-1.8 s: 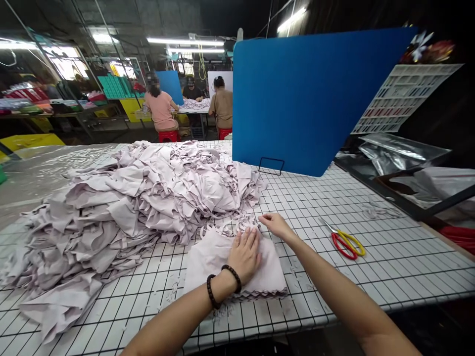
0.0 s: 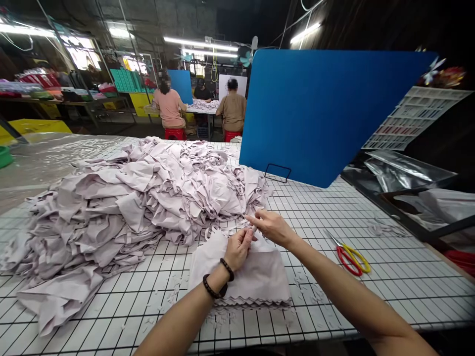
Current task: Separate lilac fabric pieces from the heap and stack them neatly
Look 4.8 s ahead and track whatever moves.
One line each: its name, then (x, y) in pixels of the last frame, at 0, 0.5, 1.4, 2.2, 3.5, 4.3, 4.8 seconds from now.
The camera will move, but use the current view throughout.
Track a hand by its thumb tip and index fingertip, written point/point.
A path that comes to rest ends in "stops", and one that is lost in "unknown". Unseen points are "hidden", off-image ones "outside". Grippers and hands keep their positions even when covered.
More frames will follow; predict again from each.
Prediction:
left hand: (251, 232)/(256, 240) (256, 234)/(257, 235) (259, 256)/(257, 250) (259, 258)/(256, 256) (260, 258)/(252, 256) (254, 252)/(255, 235) (232, 246)/(239, 243)
right hand: (257, 223)/(246, 218) (254, 229)/(256, 239) (264, 241)/(266, 240) (265, 252)/(261, 253) (259, 250)/(256, 254) (265, 250)/(261, 248) (226, 222)/(233, 233)

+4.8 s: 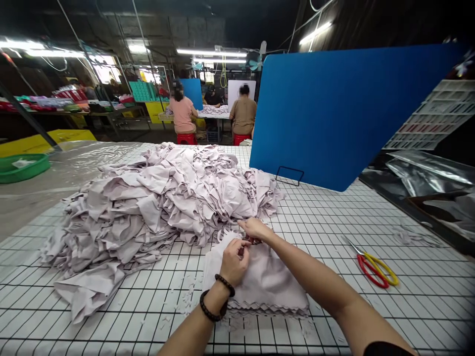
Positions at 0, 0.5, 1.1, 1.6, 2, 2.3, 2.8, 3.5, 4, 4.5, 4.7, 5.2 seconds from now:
left hand: (246, 249)/(252, 246) (244, 249)/(248, 242) (233, 237)/(240, 234) (234, 234)/(237, 236) (239, 237)/(242, 238) (239, 238)/(242, 237) (237, 237)/(240, 239) (237, 257)/(233, 253) (238, 256)/(235, 255) stops

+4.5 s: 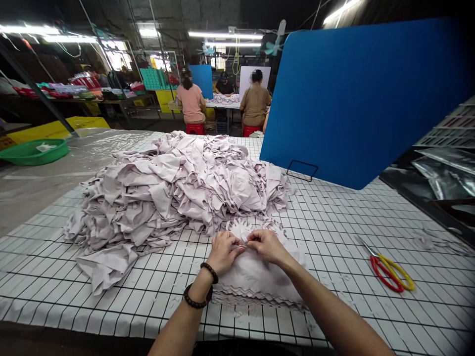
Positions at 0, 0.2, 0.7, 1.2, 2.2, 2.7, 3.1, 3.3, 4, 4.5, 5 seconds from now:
lilac fabric top with straps: hidden hidden hidden hidden (258, 194) (255, 206) (267, 218) (272, 214) (271, 201) (279, 204) (288, 193)
left hand: (245, 248)/(242, 247) (245, 248)/(242, 247) (245, 249)/(241, 248) (244, 247)/(242, 239) (252, 191)/(250, 186) (252, 193)/(246, 192) (273, 210)/(264, 193) (269, 218)/(265, 209) (245, 181)/(236, 188) (243, 190)/(234, 184) (261, 206)/(256, 198)
right hand: (250, 244)/(248, 246) (249, 244)/(246, 246) (246, 244)/(244, 246) (251, 224)/(251, 227) (273, 176)/(269, 177) (270, 185)/(268, 178) (268, 204)/(265, 203) (283, 193)/(282, 194) (316, 200)/(308, 194) (324, 192)/(317, 193) (322, 163)/(326, 166)

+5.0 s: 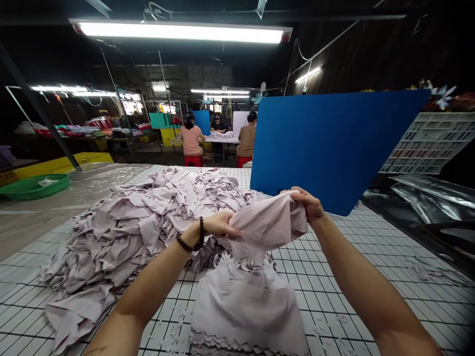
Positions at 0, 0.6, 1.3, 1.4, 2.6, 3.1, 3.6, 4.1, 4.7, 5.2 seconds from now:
lilac fabric top with straps: (266, 223) (261, 234) (253, 233) (253, 231) (264, 200) (253, 199) (249, 266) (249, 294) (248, 298) (246, 299)
left hand: (241, 237)/(238, 229) (236, 228)/(230, 228) (226, 221)/(218, 223) (225, 216)/(218, 218) (229, 177)/(222, 175) (220, 182)/(217, 179) (209, 256)/(209, 258) (196, 307)/(202, 308) (250, 329)/(247, 316) (245, 313)/(246, 314)
right hand: (292, 195)/(297, 197) (294, 206)/(295, 203) (295, 230)/(302, 225) (294, 230)/(301, 227) (297, 201)/(302, 201) (301, 196)/(305, 196) (300, 282)/(293, 276) (306, 327)/(297, 324) (252, 297)/(256, 301) (254, 296)/(253, 297)

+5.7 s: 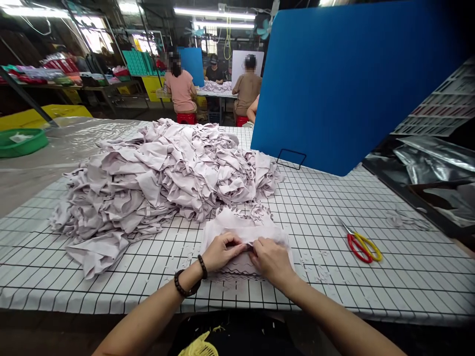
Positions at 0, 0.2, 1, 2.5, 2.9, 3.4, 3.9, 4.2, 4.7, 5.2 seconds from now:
left hand: (245, 247)/(243, 248) (247, 255)/(245, 254) (249, 264)/(251, 261) (209, 236)/(205, 237) (209, 234)/(204, 236) (208, 236)/(204, 244) (210, 245)/(202, 251) (206, 245)/(199, 255) (215, 264)/(212, 258) (249, 257)/(250, 255)
right hand: (256, 250)/(258, 251) (262, 227)/(251, 227) (274, 228)/(273, 224) (282, 248)/(286, 251) (284, 251)/(288, 253) (295, 249)/(298, 252) (289, 255)/(295, 256) (291, 256)/(295, 256) (291, 260)/(293, 261) (264, 245)/(264, 243)

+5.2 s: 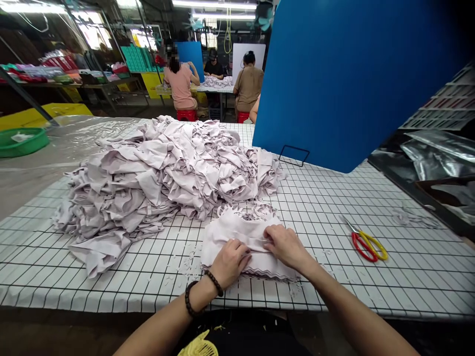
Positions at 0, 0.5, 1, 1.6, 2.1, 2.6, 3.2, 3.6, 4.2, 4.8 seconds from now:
left hand: (251, 256)/(252, 253) (248, 255)/(256, 241) (269, 246)/(274, 238) (270, 250)/(277, 236) (270, 250)/(277, 236) (270, 250)/(277, 236) (270, 251)/(277, 236) (269, 251)/(277, 236) (265, 232)/(265, 228) (261, 226)/(263, 237)
right hand: (266, 243)/(267, 240) (276, 218)/(274, 219) (264, 211)/(269, 214) (278, 221)/(280, 218) (278, 200)/(276, 201) (274, 207)/(283, 220) (281, 194)/(279, 195) (283, 174)/(280, 174) (265, 215)/(257, 211) (264, 228)/(262, 229)

